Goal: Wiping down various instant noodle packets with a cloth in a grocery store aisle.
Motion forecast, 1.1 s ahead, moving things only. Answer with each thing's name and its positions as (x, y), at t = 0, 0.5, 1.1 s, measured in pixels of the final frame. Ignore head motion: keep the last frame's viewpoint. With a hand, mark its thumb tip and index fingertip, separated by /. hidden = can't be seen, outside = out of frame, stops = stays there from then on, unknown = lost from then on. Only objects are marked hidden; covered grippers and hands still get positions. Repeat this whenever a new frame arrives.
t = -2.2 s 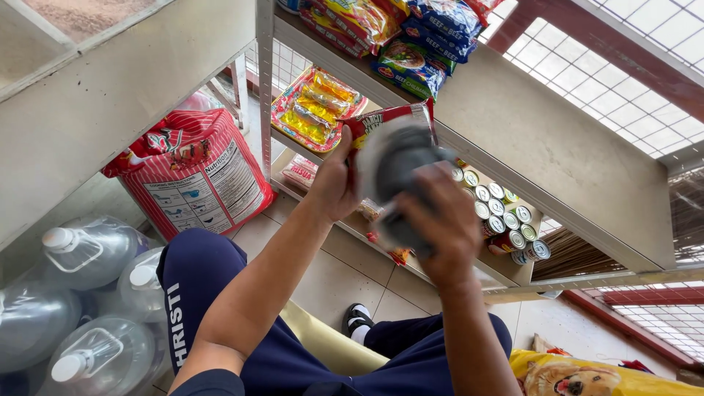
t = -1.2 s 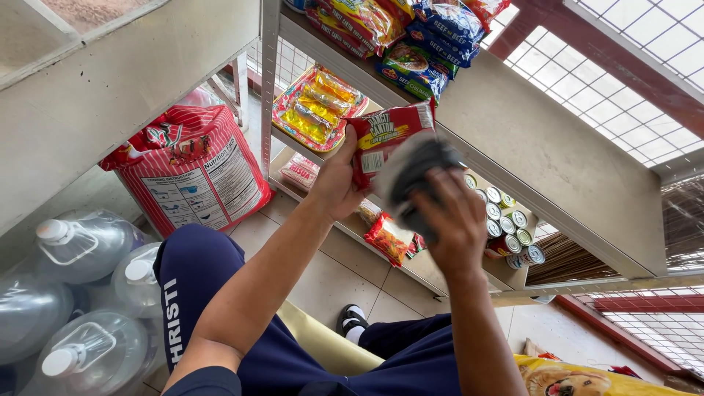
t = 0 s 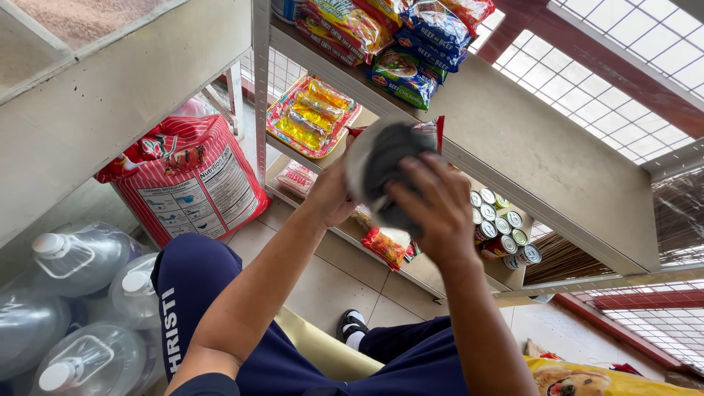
grey and white cloth: (391, 171) (432, 148) (382, 238)
small red Pancit Canton noodle packet: (424, 134) (381, 159) (423, 250)
left hand: (345, 136)/(374, 146) (341, 135)/(367, 139) (439, 273)/(438, 247)
right hand: (405, 192)/(387, 187) (435, 175)/(424, 163) (403, 260)/(405, 256)

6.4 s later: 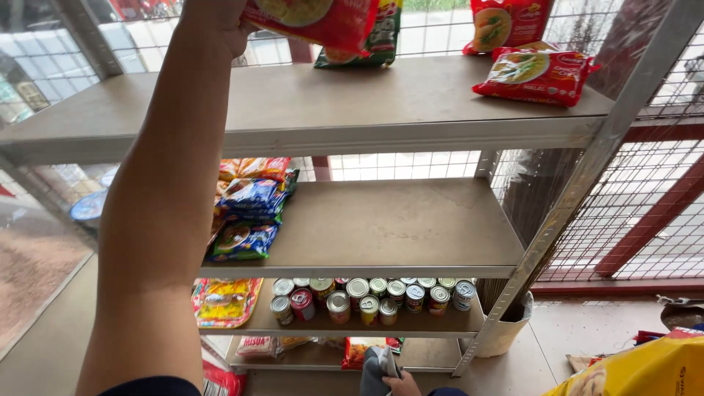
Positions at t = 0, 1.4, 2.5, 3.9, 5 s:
grey and white cloth: (377, 369) (245, 329) (265, 320) (247, 323) (248, 327)
red and yellow Kasalo Pack noodle packet: (313, 17) (277, 378) (277, 342) (258, 351) (260, 336)
left hand: (270, 13)/(267, 7) (273, 358)/(271, 336) (277, 359)/(277, 334) (264, 355)/(264, 331) (255, 349)/(258, 332)
right hand: (386, 378)/(386, 376) (259, 344)/(243, 343) (276, 338)/(261, 329) (263, 340)/(250, 331) (247, 365)/(247, 336)

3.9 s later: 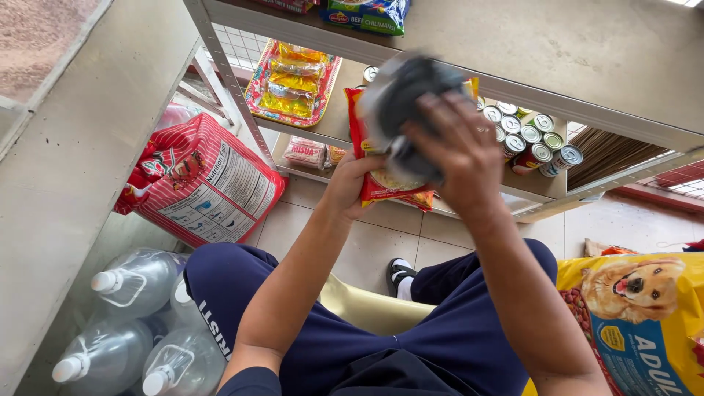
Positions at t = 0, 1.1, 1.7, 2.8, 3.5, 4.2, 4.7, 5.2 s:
grey and white cloth: (409, 113) (427, 116) (410, 115) (502, 91) (427, 124) (438, 88) (433, 100) (349, 159)
red and yellow Kasalo Pack noodle packet: (380, 154) (386, 138) (380, 162) (408, 133) (377, 129) (396, 138) (389, 135) (405, 116)
left hand: (390, 159)/(388, 134) (380, 151)/(382, 133) (378, 142)/(383, 128) (379, 145)/(380, 128) (368, 138)/(373, 123) (379, 153)/(380, 131) (374, 148)/(374, 128) (358, 129)/(376, 122)
right hand: (425, 139)/(413, 124) (419, 162)/(420, 128) (425, 138)/(402, 123) (501, 124)/(486, 100) (449, 161)/(422, 137) (432, 121)/(422, 92) (446, 135)/(417, 112) (381, 190)/(351, 170)

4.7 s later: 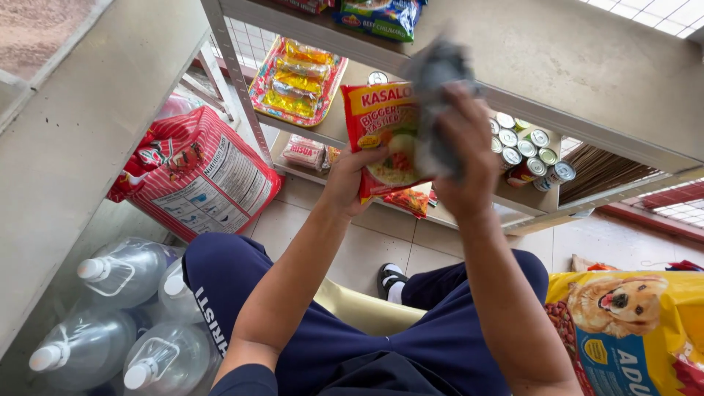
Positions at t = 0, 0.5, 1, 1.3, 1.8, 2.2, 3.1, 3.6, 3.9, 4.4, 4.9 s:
grey and white cloth: (442, 105) (358, 156) (360, 161) (363, 161) (365, 178) (356, 178) (372, 187) (390, 162) (367, 178) (359, 181) (381, 168)
red and yellow Kasalo Pack noodle packet: (394, 137) (412, 119) (396, 107) (385, 103) hidden hidden hidden hidden hidden hidden hidden
left hand: (379, 150)/(380, 130) (365, 129)/(383, 124) (332, 130)/(362, 116) (311, 133)/(348, 110) unknown
right hand: (453, 139)/(426, 115) (386, 189)/(359, 167) (390, 220)/(363, 176) (393, 230)/(357, 186) (375, 219)/(359, 201) (369, 212)/(359, 211) (393, 207)/(379, 207) (407, 182)/(394, 189) (397, 203)/(378, 207) (359, 208)/(352, 209) (380, 198)/(376, 195)

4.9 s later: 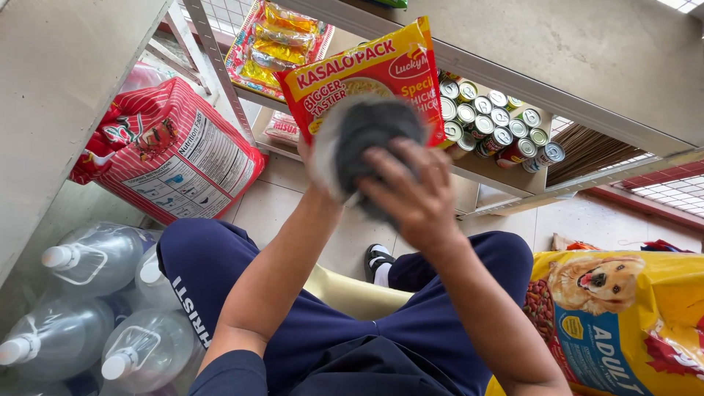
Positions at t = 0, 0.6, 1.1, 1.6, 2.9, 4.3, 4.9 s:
grey and white cloth: (368, 152) (468, 105) (451, 83) (386, 103) (434, 134) (486, 183) (530, 143)
red and yellow Kasalo Pack noodle packet: hidden hidden hidden hidden hidden (422, 179) (439, 144)
right hand: (367, 184)/(363, 181) (469, 158)/(453, 123) (447, 128)/(446, 87) (386, 141)/(374, 116) (441, 210)/(422, 153) (474, 186)/(457, 180) (521, 158)/(510, 154)

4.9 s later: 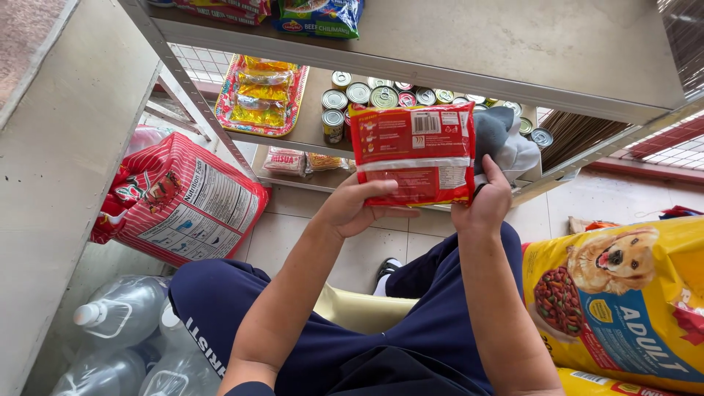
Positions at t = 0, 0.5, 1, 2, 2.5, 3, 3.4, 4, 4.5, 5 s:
grey and white cloth: (502, 139) (425, 118) (409, 58) (324, 151) (342, 155) (360, 123) (359, 134) (417, 81) (427, 88) (432, 89)
red and yellow Kasalo Pack noodle packet: (414, 155) (359, 124) (346, 124) (390, 102) (394, 104) (374, 115) (406, 85) (367, 134) (363, 131) (348, 120)
left hand: (389, 182)/(394, 160) (355, 166)/(348, 140) (342, 162)/(337, 136) (351, 170)/(346, 148) (347, 163)/(350, 128) (355, 167)/(349, 142) (357, 169)/(352, 146) (368, 169)/(360, 144) (369, 171)/(361, 144) (352, 164)/(342, 135)
right hand: (495, 154)/(486, 151) (427, 183)/(414, 135) (399, 101)/(384, 93) (355, 169)/(333, 168) (358, 176)/(342, 172) (375, 146)/(361, 146) (377, 155)/(357, 157) (432, 115)/(415, 110) (438, 126)/(415, 107) (435, 131)/(424, 112)

